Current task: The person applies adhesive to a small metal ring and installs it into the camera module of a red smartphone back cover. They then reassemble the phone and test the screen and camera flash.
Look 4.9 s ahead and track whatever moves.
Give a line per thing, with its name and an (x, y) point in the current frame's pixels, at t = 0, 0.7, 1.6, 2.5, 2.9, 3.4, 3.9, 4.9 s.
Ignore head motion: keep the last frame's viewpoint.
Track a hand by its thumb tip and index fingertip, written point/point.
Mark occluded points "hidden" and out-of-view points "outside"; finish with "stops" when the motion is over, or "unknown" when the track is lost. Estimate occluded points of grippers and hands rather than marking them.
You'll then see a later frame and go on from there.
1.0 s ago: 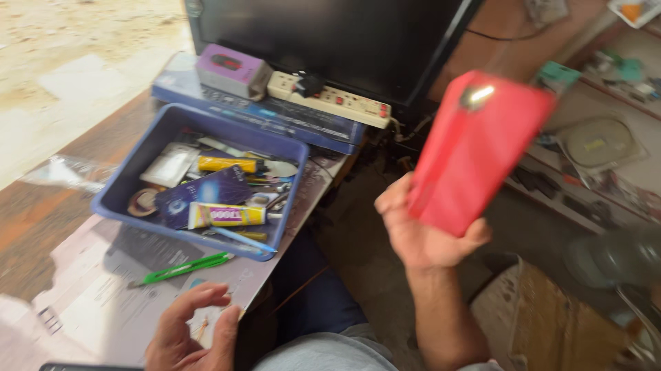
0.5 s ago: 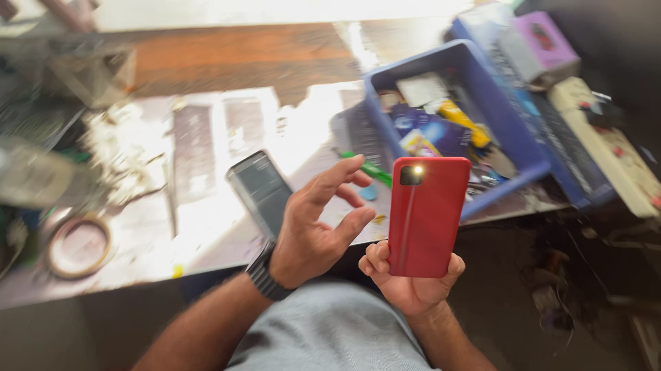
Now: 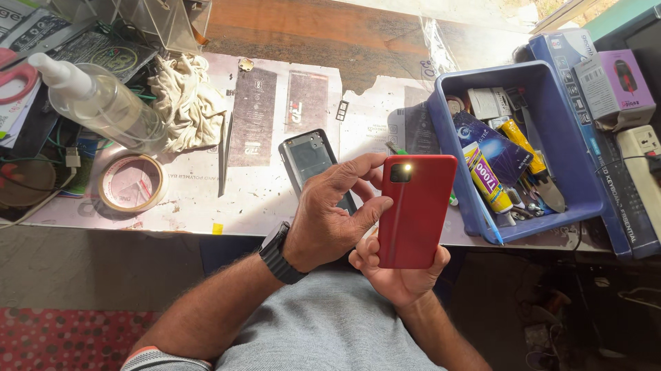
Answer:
red phone back cover: (416, 211) (412, 211) (418, 205) (400, 201) (318, 178) (313, 172) (296, 188) (292, 198)
smartphone body: (416, 211) (413, 211) (424, 205) (409, 201) (347, 179) (380, 162) (407, 172) (402, 175)
left hand: (389, 205)/(387, 158) (400, 214)/(386, 155) (426, 230)/(394, 155) (412, 231)/(378, 147) (321, 181)/(348, 139) (280, 153)/(341, 141) (265, 167)/(325, 155) (275, 177)/(313, 167)
right hand: (447, 252)/(385, 214) (441, 251)/(393, 199) (448, 245)/(407, 188) (428, 254)/(404, 196) (349, 238)/(372, 189) (398, 214)/(395, 175) (451, 204)/(398, 183) (445, 205)/(387, 190)

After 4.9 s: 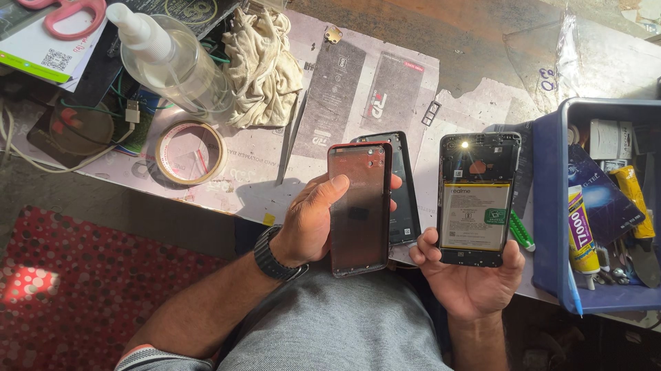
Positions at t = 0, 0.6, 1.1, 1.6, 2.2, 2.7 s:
red phone back cover: (359, 209) (369, 211) (366, 206) (346, 193) stops
smartphone body: (477, 199) (477, 199) (462, 204) (423, 187) (408, 204) (406, 194)
left hand: (341, 176)/(382, 170) (355, 182)/(373, 168) (376, 191)/(365, 142) (421, 203)/(433, 156) (367, 177)/(432, 176) (354, 161)/(440, 167)
right hand: (522, 248)/(454, 210) (521, 248)/(454, 210) (512, 251)/(446, 215) (409, 252)/(453, 199) (372, 245)/(431, 154) (391, 296)/(431, 262)

